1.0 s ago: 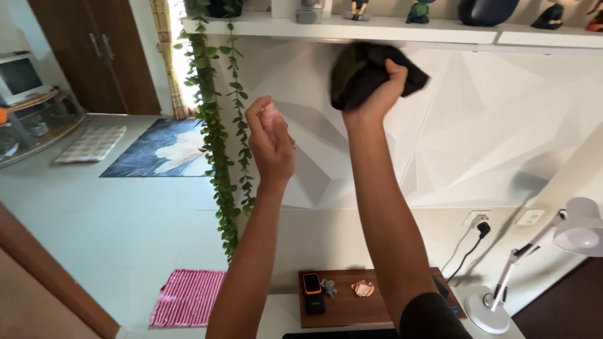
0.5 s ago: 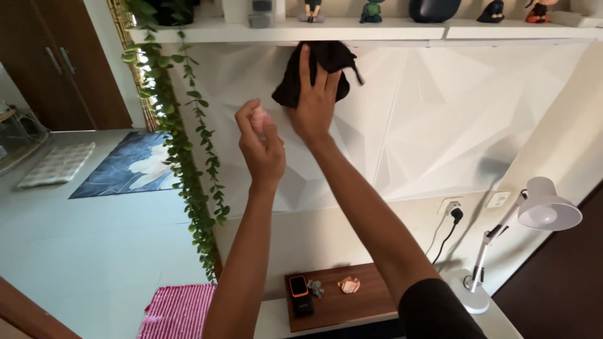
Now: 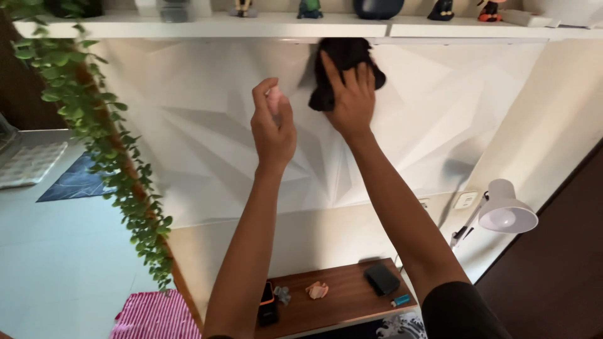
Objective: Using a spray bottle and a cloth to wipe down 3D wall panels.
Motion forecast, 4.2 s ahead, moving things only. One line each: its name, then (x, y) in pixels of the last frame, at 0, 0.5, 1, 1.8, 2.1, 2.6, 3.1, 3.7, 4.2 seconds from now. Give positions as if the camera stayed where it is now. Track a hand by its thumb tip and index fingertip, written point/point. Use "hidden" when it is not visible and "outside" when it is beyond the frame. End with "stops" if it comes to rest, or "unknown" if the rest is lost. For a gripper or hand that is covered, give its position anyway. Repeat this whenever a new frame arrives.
black cloth: (347, 70) (308, 67) (391, 89) (430, 73) (376, 70) (439, 76) (489, 75) (352, 77) (234, 76)
small pink spray bottle: (275, 105) (270, 111) (308, 108) (329, 105) (332, 104) (346, 109) (322, 119) (239, 129) (181, 144)
left hand: (281, 98)/(274, 82) (277, 102)/(268, 86) (315, 101)/(310, 88) (337, 99)/(331, 84) (338, 97)/(331, 86) (353, 102)/(348, 87) (328, 113)/(323, 98) (243, 120)/(236, 106) (185, 137)/(175, 120)
right hand: (320, 93)/(322, 53) (284, 91)/(302, 44) (366, 96)/(397, 60) (434, 63)/(423, 58) (356, 79)/(398, 48) (403, 85)/(435, 51) (490, 67)/(496, 59) (359, 63)/(349, 60) (243, 60)/(238, 58)

